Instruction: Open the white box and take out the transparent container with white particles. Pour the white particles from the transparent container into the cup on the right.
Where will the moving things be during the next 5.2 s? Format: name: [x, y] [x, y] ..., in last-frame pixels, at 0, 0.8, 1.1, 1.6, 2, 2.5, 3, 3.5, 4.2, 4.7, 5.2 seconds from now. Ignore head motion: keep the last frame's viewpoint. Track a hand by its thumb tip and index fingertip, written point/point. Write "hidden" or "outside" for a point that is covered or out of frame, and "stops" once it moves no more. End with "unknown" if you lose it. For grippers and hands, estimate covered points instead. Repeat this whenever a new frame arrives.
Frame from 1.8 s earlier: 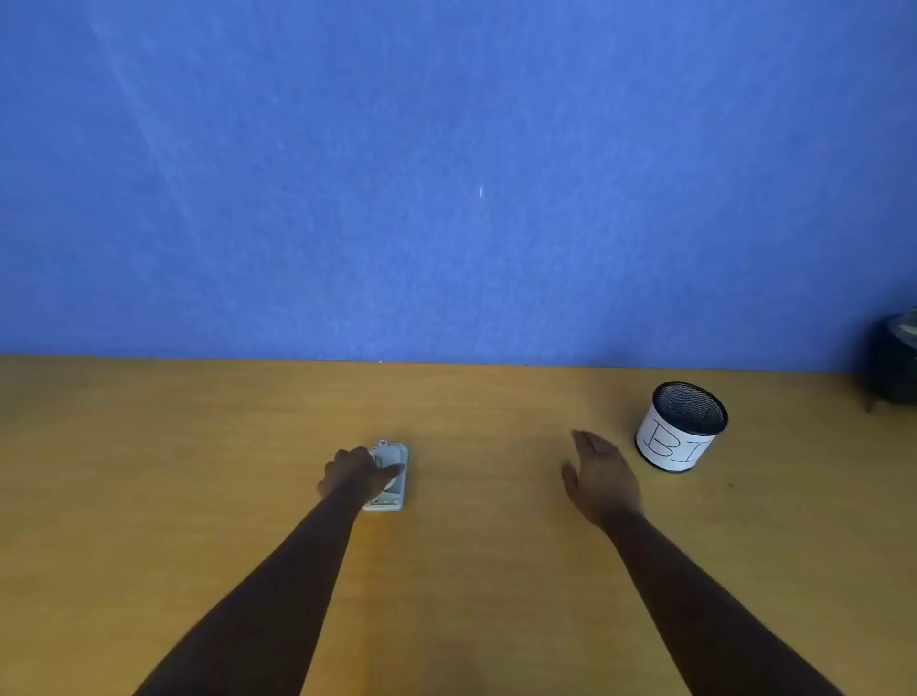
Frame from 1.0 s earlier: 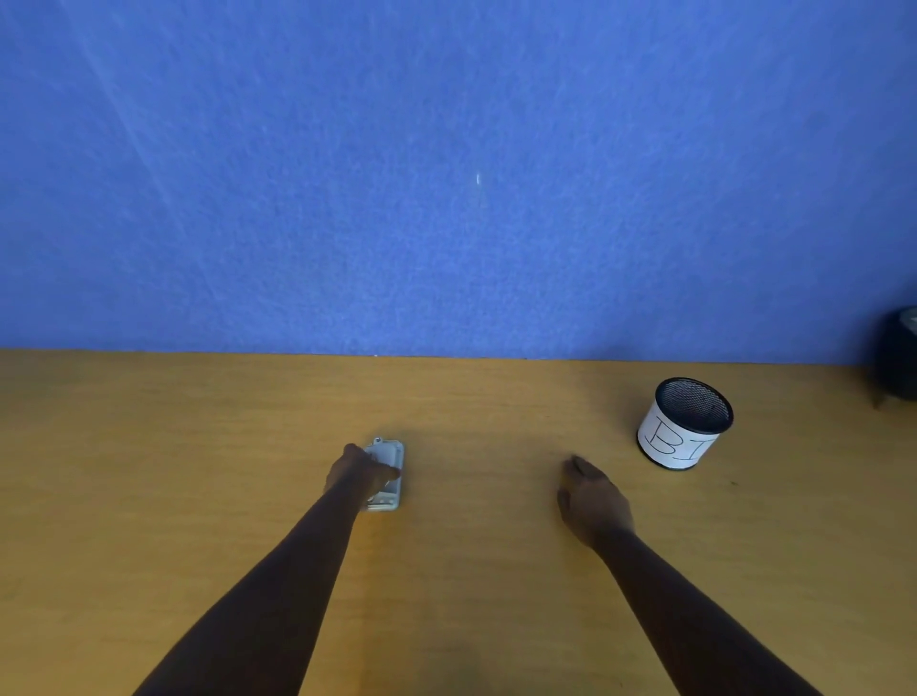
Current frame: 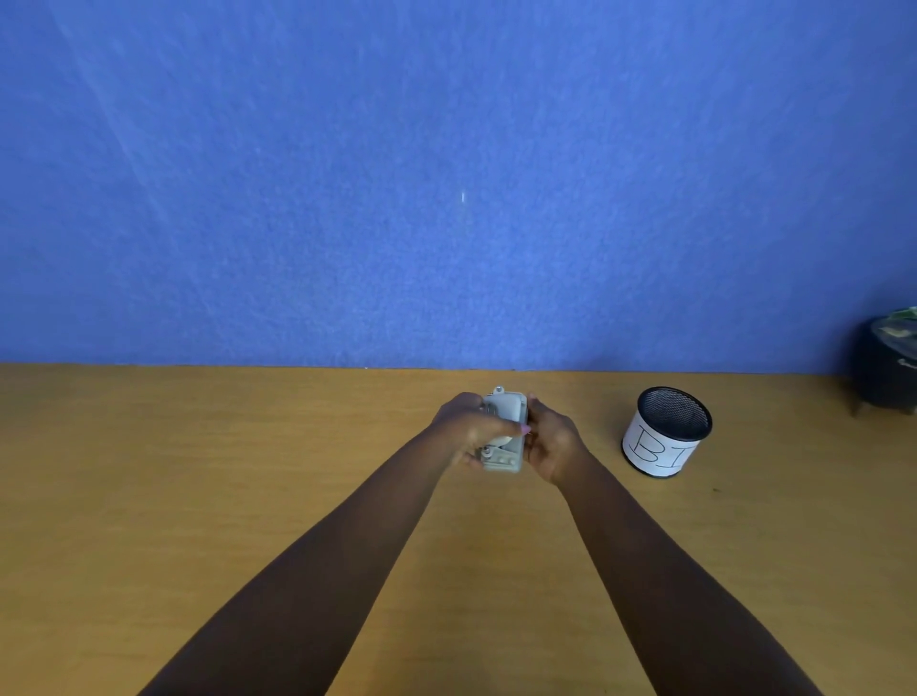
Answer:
white hole punch: [503, 431] [485, 414] [486, 412] [490, 413] [490, 416] [478, 407] [415, 432] [385, 476] stops
transparent plastic tray: hidden hidden hidden hidden [497, 455] [498, 435] [509, 433] [507, 433] [497, 432] [487, 438] [496, 433]
left hand: [532, 426]/[500, 412] [512, 400]/[486, 408] [510, 395]/[484, 402] [511, 394]/[488, 403] [501, 398]/[489, 406] [481, 390]/[479, 404] [431, 413]/[415, 426] [413, 471]/[383, 469] [407, 477]/[377, 477] [412, 413]/[401, 421] [470, 406]/[468, 415]
right hand: [524, 395]/[500, 409] [500, 417]/[475, 426] [503, 422]/[485, 423] [506, 426]/[491, 427] [503, 435]/[492, 443] [509, 442]/[502, 448] [522, 444]/[517, 449] [522, 443]/[515, 445] [514, 443]/[509, 444] [509, 444]/[506, 450] [525, 434]/[516, 444]

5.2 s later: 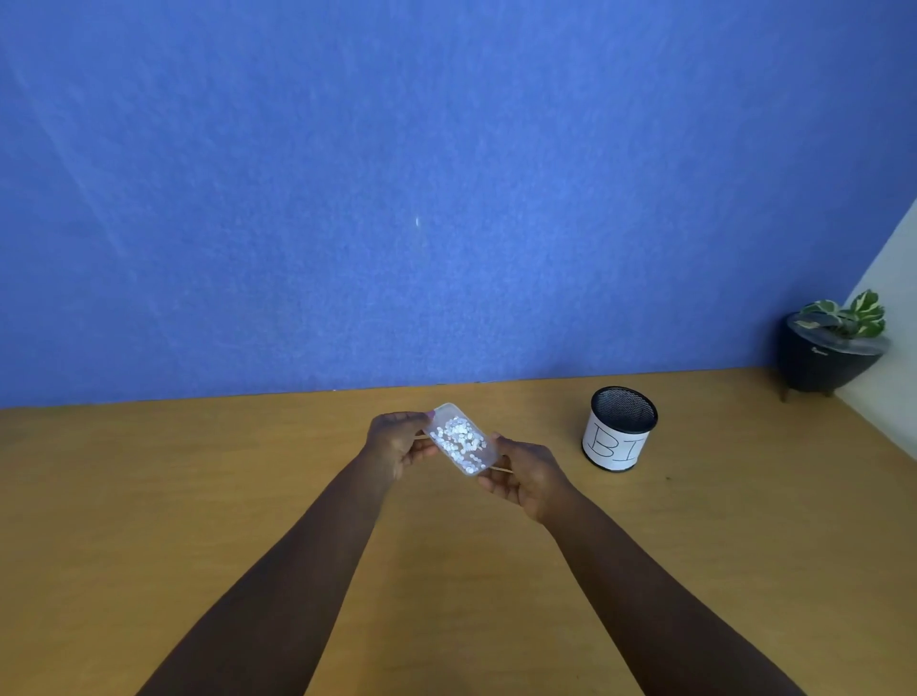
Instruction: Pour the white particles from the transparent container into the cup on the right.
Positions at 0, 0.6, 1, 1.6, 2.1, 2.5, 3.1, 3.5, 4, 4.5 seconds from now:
transparent plastic tray: [460, 439] [554, 403] [637, 395] [640, 406] [628, 404] [625, 405] [628, 404] [632, 404] [637, 387] [526, 416]
white paper bits: [460, 439] [555, 403] [637, 392] [636, 404] [624, 404] hidden hidden hidden hidden hidden
left hand: [434, 416]/[432, 424] [495, 403]/[501, 407] [577, 434]/[583, 395] [586, 457]/[614, 414] [583, 452]/[616, 414] [583, 450]/[617, 415] [582, 446]/[617, 413] [582, 446]/[618, 412] [604, 414]/[592, 401] [509, 409]/[506, 408]
right hand: [486, 437]/[479, 448] [580, 416]/[577, 417] [668, 409]/[656, 409] [678, 395]/[663, 399] [666, 391]/[654, 389] [657, 388]/[651, 391] [665, 395]/[660, 393] [667, 400]/[665, 393] [645, 415]/[645, 416] [554, 425]/[549, 427]

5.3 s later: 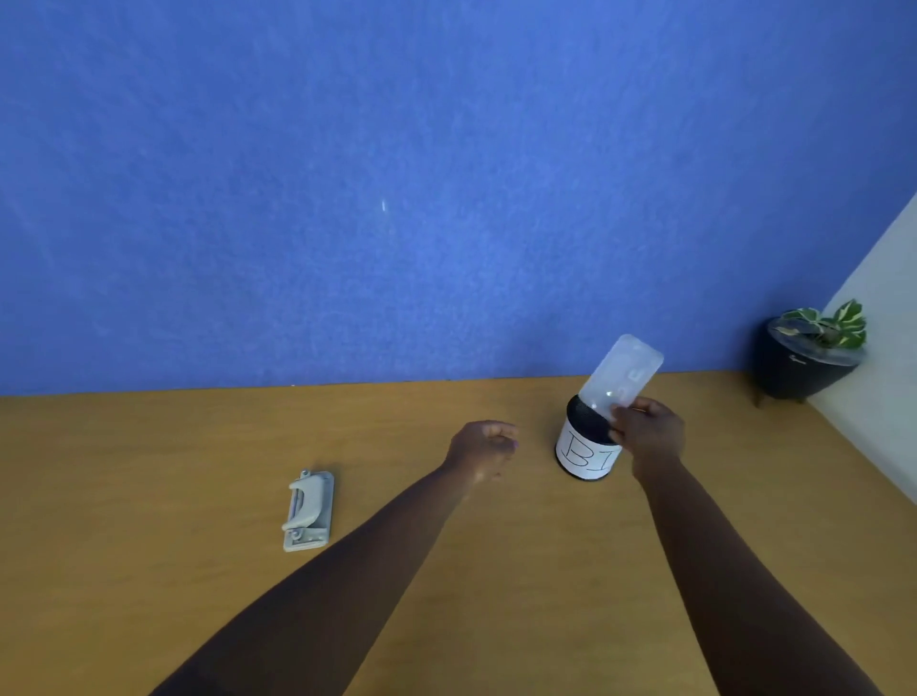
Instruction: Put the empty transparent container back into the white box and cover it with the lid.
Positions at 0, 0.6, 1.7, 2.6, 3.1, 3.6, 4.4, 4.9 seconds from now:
white hole punch: [308, 509] [308, 509] [308, 509] [379, 474] [435, 476] stops
transparent plastic tray: [620, 377] [619, 400] [485, 444] [441, 486] [455, 474] hidden hidden hidden
left hand: [513, 443]/[516, 431] [562, 471]/[588, 420] [326, 469]/[282, 465] [394, 455]/[371, 474] [453, 457]/[426, 475] [461, 453]/[436, 479] [420, 433]/[428, 443] [419, 438]/[425, 439]
right hand: [614, 410]/[616, 407] [630, 416]/[632, 414] [490, 464]/[490, 463] [454, 506]/[449, 508] [449, 497]/[439, 497] [456, 488]/[439, 492] [457, 483]/[442, 484] [454, 489]/[440, 492]

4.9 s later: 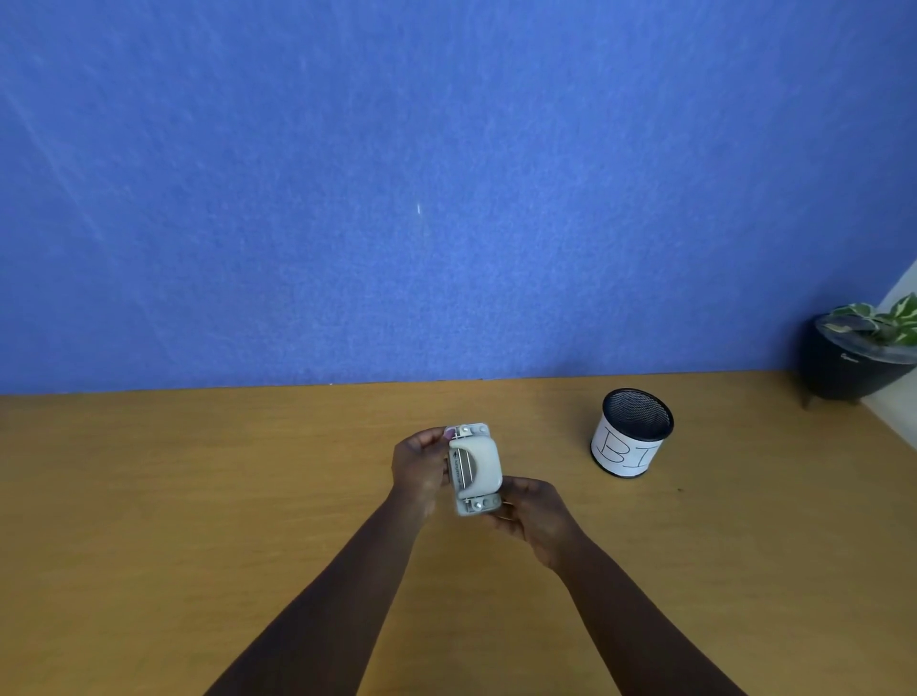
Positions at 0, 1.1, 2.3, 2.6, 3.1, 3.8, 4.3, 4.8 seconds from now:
white hole punch: [474, 469] [471, 460] [485, 462] [474, 469] [420, 466] [333, 493] stops
left hand: [454, 434]/[460, 435] [451, 425]/[453, 423] [478, 442]/[482, 459] [497, 461]/[480, 472] [439, 460]/[417, 470] [353, 487]/[326, 503] stops
right hand: [489, 484]/[475, 487] [493, 463]/[478, 468] [494, 476]/[491, 479] [484, 484]/[498, 487] [508, 464]/[511, 465] [509, 497]/[526, 456] [508, 498]/[525, 457] [511, 488]/[530, 448]

